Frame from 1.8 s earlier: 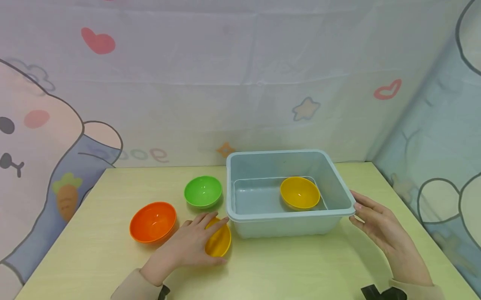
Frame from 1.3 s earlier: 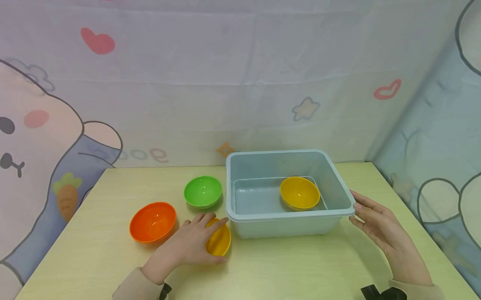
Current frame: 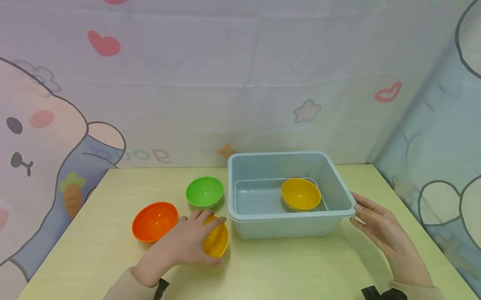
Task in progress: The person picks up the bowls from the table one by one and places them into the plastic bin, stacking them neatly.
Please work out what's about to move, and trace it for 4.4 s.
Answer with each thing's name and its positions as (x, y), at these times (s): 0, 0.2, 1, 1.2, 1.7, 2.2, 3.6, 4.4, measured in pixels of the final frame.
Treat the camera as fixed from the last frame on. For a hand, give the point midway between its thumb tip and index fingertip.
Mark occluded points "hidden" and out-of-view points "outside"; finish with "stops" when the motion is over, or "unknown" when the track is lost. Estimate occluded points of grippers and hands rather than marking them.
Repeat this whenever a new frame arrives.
yellow plastic bowl: (210, 238) (209, 239) (211, 247) (214, 249) (223, 251) (225, 253) (240, 242) (245, 215)
left hand: (223, 234) (223, 236) (224, 243) (227, 245) (236, 248) (239, 252) (254, 244) (260, 215)

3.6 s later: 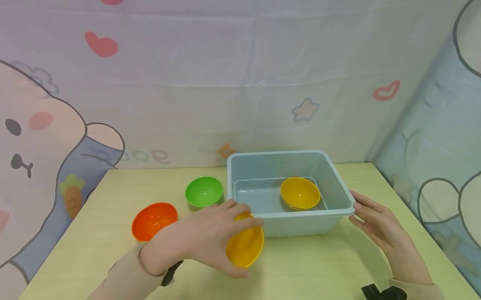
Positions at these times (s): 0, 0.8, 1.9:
yellow plastic bowl: (239, 242) (244, 214) (255, 182)
left hand: (253, 243) (259, 214) (269, 184)

